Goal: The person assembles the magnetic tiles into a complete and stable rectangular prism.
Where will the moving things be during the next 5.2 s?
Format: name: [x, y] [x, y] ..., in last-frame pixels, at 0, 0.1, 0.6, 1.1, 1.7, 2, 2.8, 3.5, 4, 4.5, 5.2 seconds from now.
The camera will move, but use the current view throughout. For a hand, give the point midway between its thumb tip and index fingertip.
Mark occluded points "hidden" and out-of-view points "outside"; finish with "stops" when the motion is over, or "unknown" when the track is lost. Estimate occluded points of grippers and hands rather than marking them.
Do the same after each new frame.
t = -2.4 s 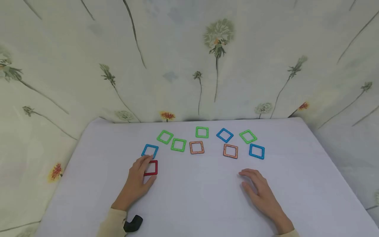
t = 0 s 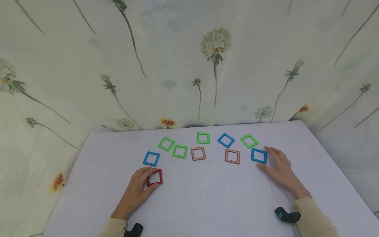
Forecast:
red square magnetic tile: [155, 178] [155, 178] [155, 178] [155, 178] [157, 178] [161, 178] [171, 176] [177, 174] [178, 174] [178, 174] [181, 175]
blue square magnetic tile: [259, 156] [259, 156] [259, 156] [260, 156] [259, 160] [256, 163] [248, 168] [245, 169] [240, 172] [239, 173] [229, 177]
left hand: [167, 176] [167, 175] [167, 176] [167, 176] [169, 176] [172, 176] [182, 173] [188, 172] [189, 172] [189, 172] [192, 172]
right hand: [266, 154] [266, 153] [265, 154] [265, 154] [264, 158] [262, 161] [253, 166] [251, 168] [246, 171] [244, 171] [234, 175]

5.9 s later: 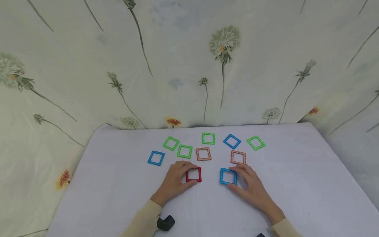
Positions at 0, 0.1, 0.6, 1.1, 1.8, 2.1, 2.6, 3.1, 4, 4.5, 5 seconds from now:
red square magnetic tile: [194, 174] [194, 174] [197, 174] [200, 175] [200, 173] stops
blue square magnetic tile: [228, 176] [227, 177] [225, 176] [221, 176] [218, 174] stops
left hand: [204, 172] [205, 172] [208, 172] [211, 172] [210, 171] [210, 170] [211, 170] [211, 170] [210, 170] [210, 168] [197, 158]
right hand: [234, 175] [233, 175] [231, 173] [226, 173] [223, 172] stops

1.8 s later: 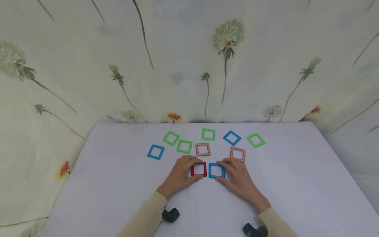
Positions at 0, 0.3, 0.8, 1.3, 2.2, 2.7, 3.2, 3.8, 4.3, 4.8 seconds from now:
left hand: [209, 167] [210, 166] [210, 166] [210, 166] [209, 166] [209, 164] [196, 154] [168, 146] stops

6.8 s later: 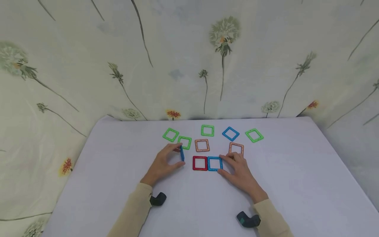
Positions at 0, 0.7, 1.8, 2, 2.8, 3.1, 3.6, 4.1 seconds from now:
blue square magnetic tile: [182, 154] [188, 158] [191, 159] stops
left hand: [191, 152] [196, 156] [198, 158] [199, 158] [199, 158] [199, 163] [199, 159] [199, 159]

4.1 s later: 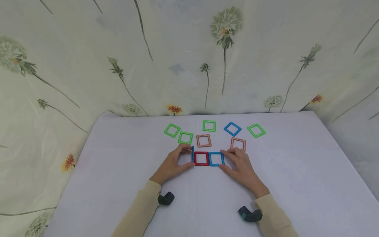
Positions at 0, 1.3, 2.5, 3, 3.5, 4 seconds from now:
right hand: [226, 157] [226, 156] [245, 146] [245, 149] [245, 149] [246, 146]

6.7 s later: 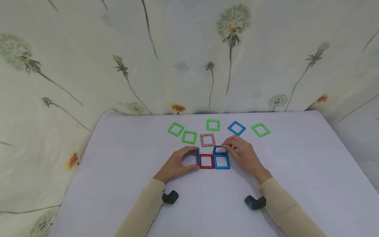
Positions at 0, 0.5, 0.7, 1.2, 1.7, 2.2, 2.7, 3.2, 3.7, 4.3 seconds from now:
orange and dark blue square magnetic tile: [220, 150] [219, 150] [216, 151] [212, 150] [209, 151] [207, 151] stops
right hand: [229, 146] [226, 146] [225, 147] [220, 147] [218, 147] [216, 147] stops

